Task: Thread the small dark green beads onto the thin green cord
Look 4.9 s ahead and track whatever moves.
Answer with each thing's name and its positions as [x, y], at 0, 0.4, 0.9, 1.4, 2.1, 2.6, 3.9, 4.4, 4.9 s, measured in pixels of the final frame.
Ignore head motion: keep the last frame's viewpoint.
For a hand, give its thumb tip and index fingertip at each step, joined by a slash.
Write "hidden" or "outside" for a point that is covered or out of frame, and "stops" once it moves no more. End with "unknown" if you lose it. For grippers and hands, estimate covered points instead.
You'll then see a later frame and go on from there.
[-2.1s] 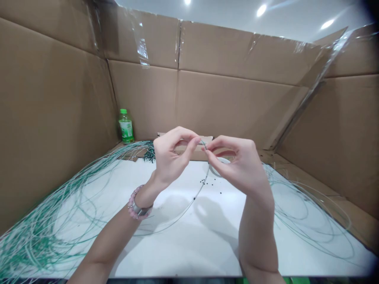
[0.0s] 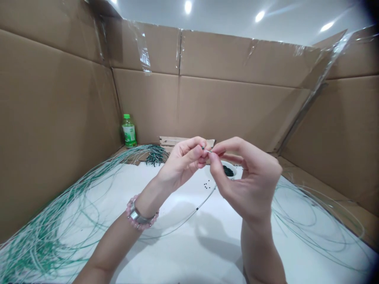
thin green cord: [197, 209] [198, 209] [198, 212] [197, 204] [198, 208] [199, 210] [202, 209] [203, 211] [203, 202]
small dark green bead: [204, 149] [206, 150] [209, 151] [205, 146] [209, 151] [211, 153] hidden hidden hidden
left hand: [211, 146]/[201, 153] [216, 151]/[204, 154] [212, 152]/[206, 152] [205, 147]/[201, 143] [207, 156]/[196, 153] [207, 158]/[196, 154] [210, 151]/[195, 143] [211, 182]/[204, 185] [212, 155]/[209, 159]
right hand: [212, 157]/[212, 161] [214, 156]/[211, 161] [212, 156]/[212, 160] [210, 153]/[209, 154] [215, 157]/[212, 164] [216, 157]/[213, 163] [211, 151]/[209, 154] [212, 153]/[208, 155] [221, 146]/[219, 148]

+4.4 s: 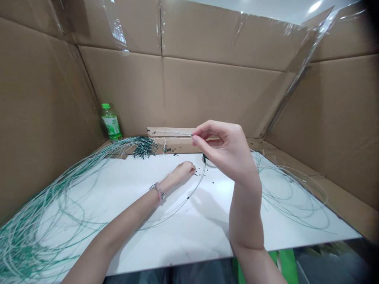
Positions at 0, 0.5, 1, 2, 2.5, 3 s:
thin green cord: [188, 198] [188, 190] [180, 193] [176, 188] [176, 197] [180, 202]
small dark green bead: hidden hidden [185, 130] [187, 132] [188, 134] [191, 135]
left hand: [201, 170]/[194, 173] [200, 143]/[198, 147] [187, 128]/[187, 128] [186, 132]/[188, 131] [187, 131]/[188, 135] [191, 138]/[192, 136]
right hand: [197, 139]/[193, 142] [205, 131]/[204, 134] [193, 141]/[192, 138] [193, 139]/[187, 136] [193, 141]/[188, 142] [199, 139]/[193, 145]

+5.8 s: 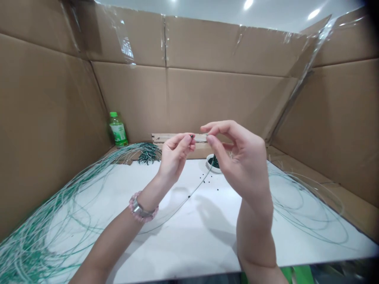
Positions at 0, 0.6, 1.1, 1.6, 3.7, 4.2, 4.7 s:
thin green cord: [189, 197] [183, 205] [183, 208] [181, 200] [193, 205] [191, 204] [188, 201]
left hand: [192, 136]/[195, 137] [190, 137]/[191, 137] [189, 140]/[192, 140] [190, 138]/[194, 141] [201, 146]/[202, 151] unknown
right hand: [210, 139]/[207, 140] [197, 146]/[195, 145] [197, 145]/[191, 144] [197, 147]/[191, 150] [208, 142]/[202, 147] [203, 143]/[200, 149] [215, 137]/[212, 140]

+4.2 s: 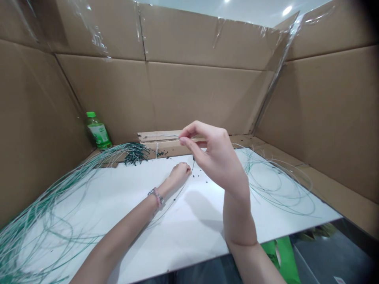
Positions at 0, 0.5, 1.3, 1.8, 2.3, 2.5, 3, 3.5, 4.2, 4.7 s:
thin green cord: [175, 200] [170, 197] [160, 210] [158, 210] [161, 210] [162, 217] [158, 212] [157, 217] [160, 210] [167, 206]
right hand: [184, 138]/[182, 144] [194, 131]/[192, 135] [177, 148]/[174, 151] [177, 151]/[173, 152] [182, 149]/[179, 156] [182, 148]/[180, 154] [175, 147]/[173, 151] [177, 145]/[173, 149] [172, 144]/[170, 142] [178, 140]/[177, 143]

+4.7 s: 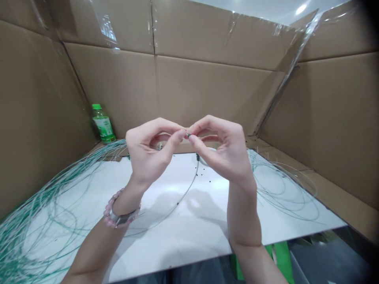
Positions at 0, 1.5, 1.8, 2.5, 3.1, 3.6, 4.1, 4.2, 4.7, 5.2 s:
thin green cord: [178, 204] [185, 200] [184, 201] [170, 213] [169, 211] [168, 210] [170, 205] [170, 204] [172, 212] [173, 214]
small dark green bead: hidden hidden hidden [179, 132] [183, 134] [186, 135] [188, 138] stops
left hand: [186, 131]/[185, 134] [200, 172]/[199, 173] unknown
right hand: [190, 137]/[190, 139] [204, 133]/[205, 139] [204, 133]/[204, 138] [190, 144]/[192, 145] [188, 147]/[188, 148] [192, 142]/[189, 141] [191, 148]/[187, 149] [192, 148]/[187, 149] [198, 145]/[192, 148] [194, 141]/[190, 142]

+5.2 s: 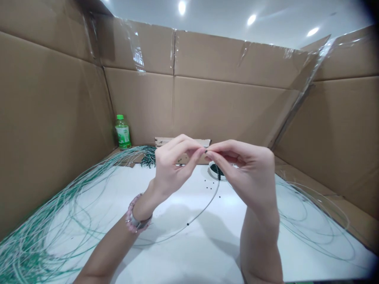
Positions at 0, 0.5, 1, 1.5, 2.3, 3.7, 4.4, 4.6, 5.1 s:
thin green cord: [188, 224] [194, 217] [201, 217] [200, 215] [186, 216] [184, 222] [183, 222] [184, 217] [185, 221]
right hand: [209, 155]/[206, 156] [212, 152]/[208, 155] [218, 152]/[219, 159] [223, 150]/[224, 155] [210, 155]/[209, 157] [208, 152]/[206, 152] [209, 152]/[207, 152] [211, 153]/[208, 154] [211, 155]/[209, 159]

